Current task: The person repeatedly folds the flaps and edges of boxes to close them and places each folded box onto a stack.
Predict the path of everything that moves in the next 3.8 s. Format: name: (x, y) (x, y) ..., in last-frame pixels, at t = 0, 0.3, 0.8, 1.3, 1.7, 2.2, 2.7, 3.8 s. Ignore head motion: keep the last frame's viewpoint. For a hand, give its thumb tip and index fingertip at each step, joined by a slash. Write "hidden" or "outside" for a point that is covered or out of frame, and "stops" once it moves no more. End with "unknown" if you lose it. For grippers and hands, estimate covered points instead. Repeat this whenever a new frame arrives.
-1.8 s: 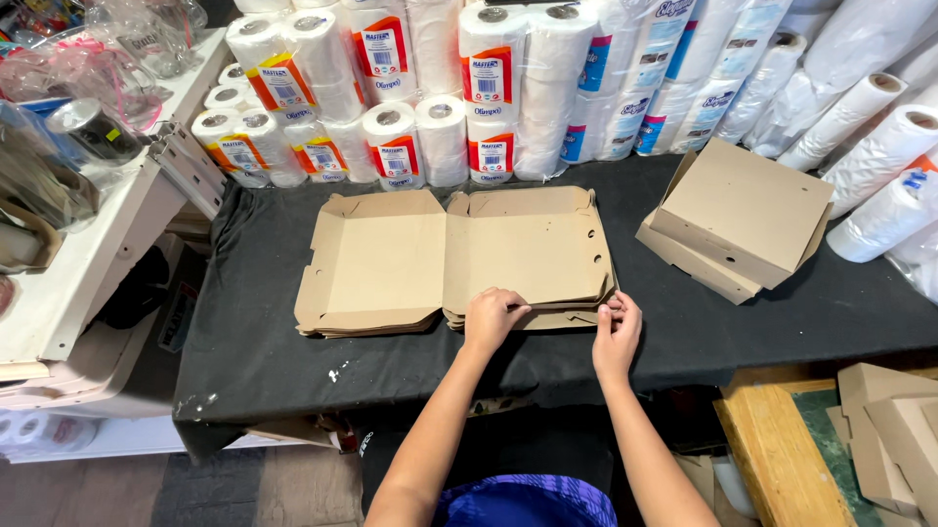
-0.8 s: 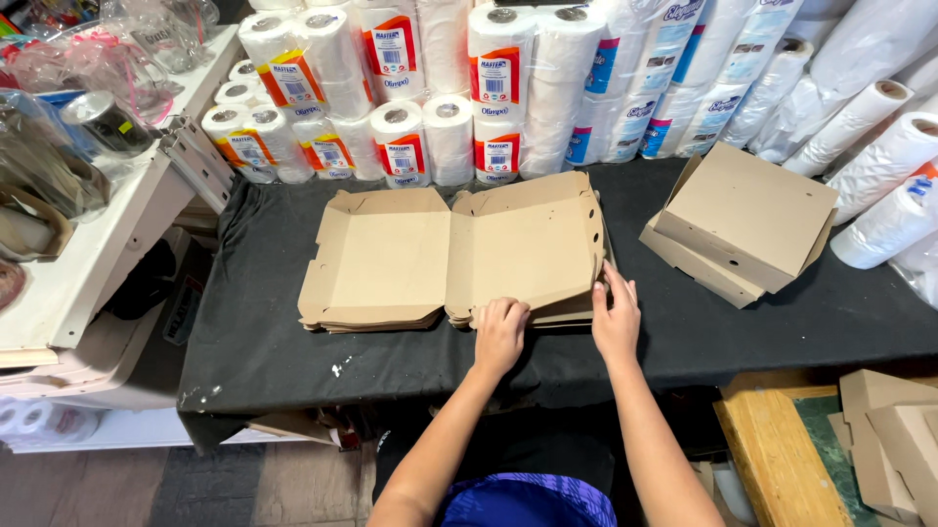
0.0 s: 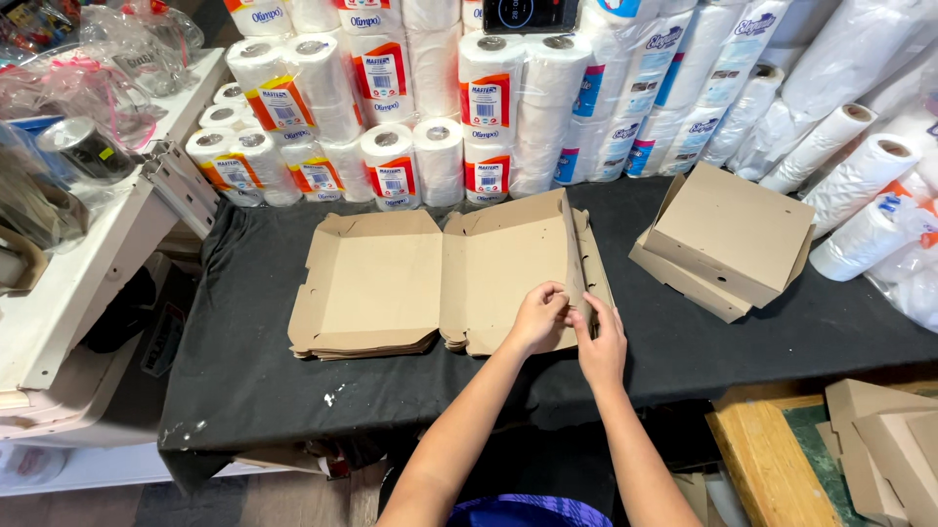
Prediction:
brown cardboard pizza box: (454, 278) (455, 274) (447, 270) (450, 269) (458, 270) (458, 268) (470, 266) (505, 260)
left hand: (566, 294)/(572, 292) (566, 304)/(569, 302) (574, 330)/(578, 325) (570, 345)/(577, 324) (562, 331)/(573, 313) (560, 321)/(573, 310) (550, 342)/(554, 314) (507, 326)/(531, 287)
right hand: (571, 312)/(580, 293) (573, 317)/(578, 307) (575, 317)/(589, 319) (580, 322)/(587, 327) (569, 333)/(584, 326) (565, 331)/(586, 325) (624, 301)/(625, 292) (650, 254)/(637, 250)

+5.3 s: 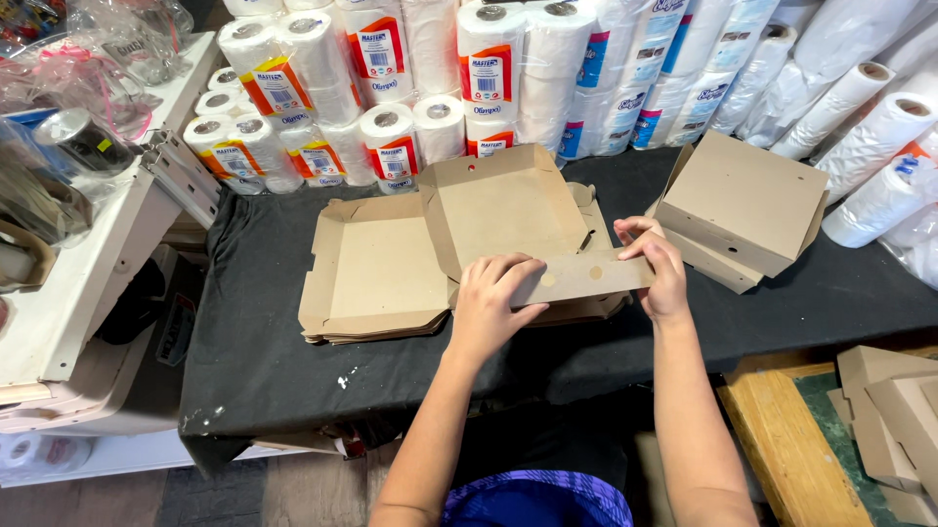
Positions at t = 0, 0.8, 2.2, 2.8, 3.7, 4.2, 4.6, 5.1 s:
brown cardboard pizza box: (531, 237) (528, 237) (517, 253) (500, 253) (496, 249) (479, 259) (480, 256) (481, 265)
left hand: (538, 308)/(540, 263) (532, 313)/(522, 256) (489, 310)/(485, 309) (514, 296)/(520, 287) (507, 304)/(504, 284) (503, 285)/(490, 275) (485, 299)/(486, 263) (480, 311)/(480, 277)
right hand: (641, 246)/(618, 255) (673, 226)/(635, 237) (524, 263)/(516, 268) (507, 325)/(517, 294) (538, 289)/(579, 257) (516, 283)/(526, 244) (501, 289)/(509, 243) (558, 242)/(537, 209)

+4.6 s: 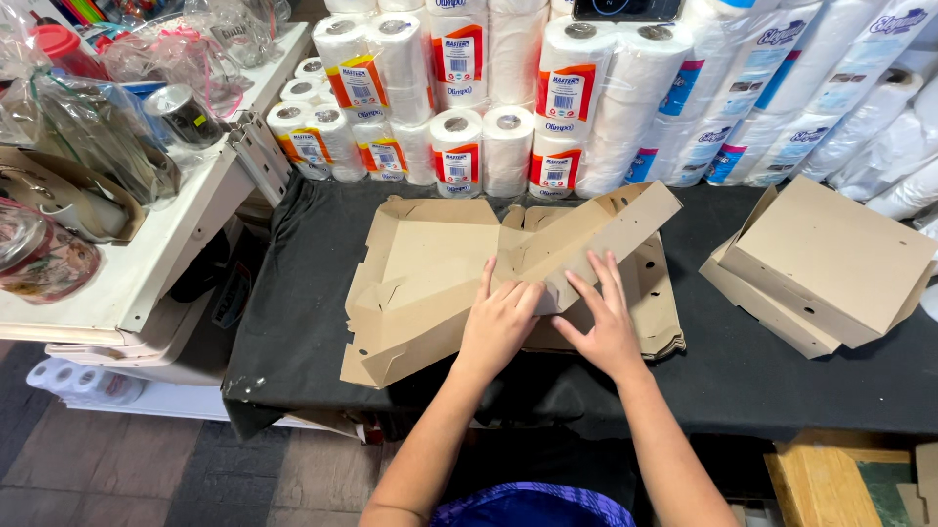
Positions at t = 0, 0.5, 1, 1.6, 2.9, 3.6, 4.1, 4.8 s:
brown cardboard pizza box: (535, 278) (536, 289) (518, 274) (526, 260) (515, 269) (532, 237) (543, 275) (531, 266)
left hand: (533, 321)/(541, 286) (528, 335)/(534, 302) (549, 327)/(547, 293) (564, 315)/(555, 288) (503, 324)/(495, 301) (498, 339)/(459, 293) (504, 346)/(461, 292) (530, 306)/(519, 287)
right hand: (552, 315)/(568, 269) (620, 276)/(605, 240) (601, 283)/(583, 257) (588, 282)/(594, 267) (605, 284)/(573, 274) (586, 293)/(606, 274) (669, 267)/(658, 261) (631, 288)/(642, 280)

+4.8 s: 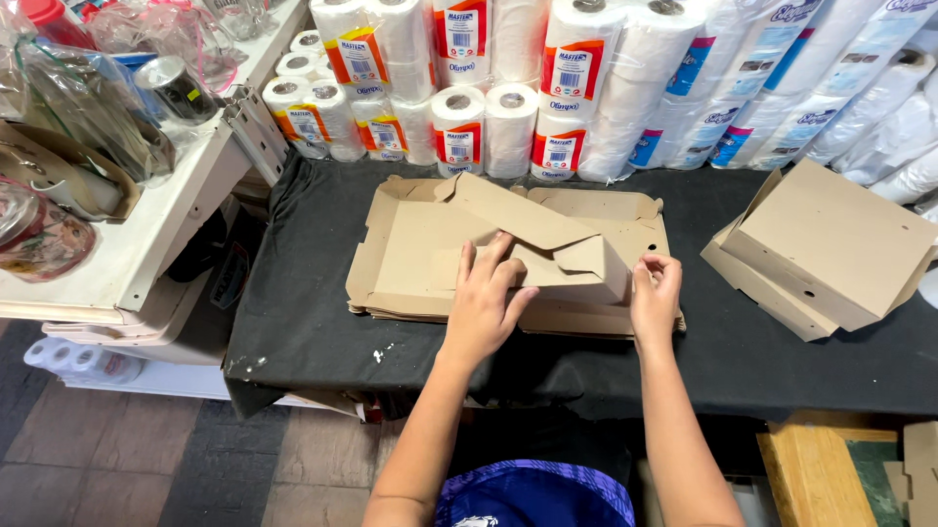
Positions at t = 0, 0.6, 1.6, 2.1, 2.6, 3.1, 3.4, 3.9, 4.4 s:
brown cardboard pizza box: (535, 246) (573, 243) (582, 242) (584, 241) (586, 241) (571, 271) (569, 279) stops
left hand: (535, 286)/(524, 267) (569, 307)/(561, 262) (584, 307)/(578, 266) (583, 306)/(578, 266) (586, 308)/(584, 268) (555, 273)/(550, 252) (485, 221)/(472, 198) (510, 228)/(492, 214) (514, 264)/(504, 204)
right hand: (634, 269)/(646, 261) (613, 264)/(618, 246) (638, 260)/(640, 267) (658, 258)/(625, 265) (648, 261)/(649, 265) (591, 294)/(609, 245) (596, 305)/(611, 257) (600, 307)/(616, 264) (606, 312)/(622, 266)

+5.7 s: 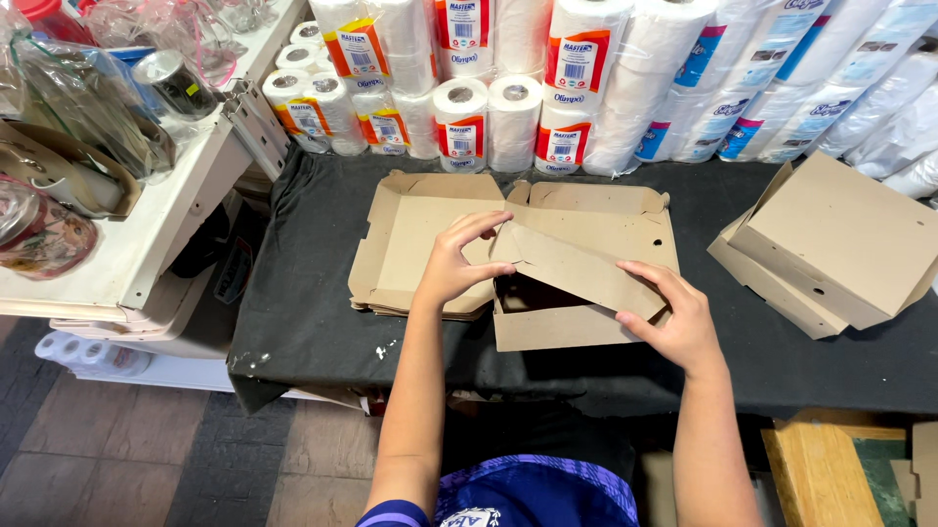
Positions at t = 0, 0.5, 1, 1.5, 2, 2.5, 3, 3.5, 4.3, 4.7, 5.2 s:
brown cardboard pizza box: (577, 281) (590, 264) (597, 256) (591, 257) (536, 304) (550, 311) (553, 317) (560, 318) (565, 291) (558, 254) (587, 253)
left hand: (515, 267)/(508, 214) (504, 240)/(490, 204) (513, 232)/(501, 211) (484, 240)/(473, 203) (484, 237)/(460, 192) (524, 244)/(515, 200) (551, 265)/(546, 222) (571, 274)/(559, 223) (475, 251)/(489, 227) (447, 289)/(452, 246) (521, 344)/(497, 264)
right hand: (612, 314)/(624, 267) (670, 286)/(679, 252) (694, 285)/(708, 256) (730, 274)/(708, 248) (607, 271)/(605, 256) (638, 238)/(658, 199) (553, 229)/(550, 172) (562, 245)/(555, 198) (661, 203)/(669, 147) (704, 186)/(715, 148) (652, 205)/(670, 182)

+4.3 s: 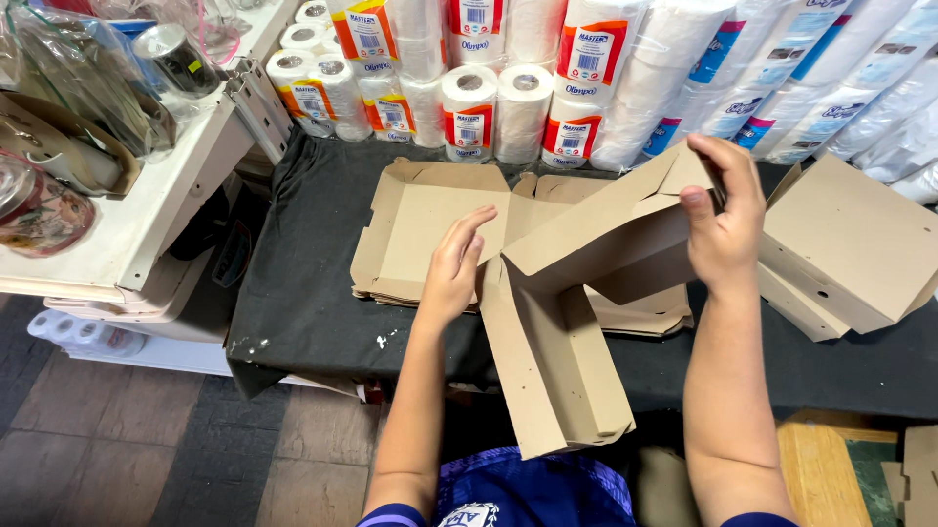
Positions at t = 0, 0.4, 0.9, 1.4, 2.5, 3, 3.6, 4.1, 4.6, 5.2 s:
brown cardboard pizza box: (575, 281) (568, 244) (597, 244) (593, 242) (619, 222) (660, 223) (925, 234) outside (898, 221) (890, 213)
left hand: (483, 238)/(498, 214) (454, 275)/(459, 232) (526, 333)/(504, 252) (581, 318)/(570, 254) (552, 281)/(506, 240) (585, 262)/(560, 228) (771, 315)/(768, 260) (759, 345)/(774, 302) (720, 326)/(730, 300) (644, 334)/(649, 296)
right hand: (678, 194)/(688, 137) (723, 178)/(734, 140) (665, 196)/(685, 174) (621, 241)/(658, 202) (705, 266)/(737, 249) (744, 296)/(767, 283) (865, 321)/outside (841, 250)/(856, 207) (768, 232)/(794, 195) (715, 271)/(718, 256)

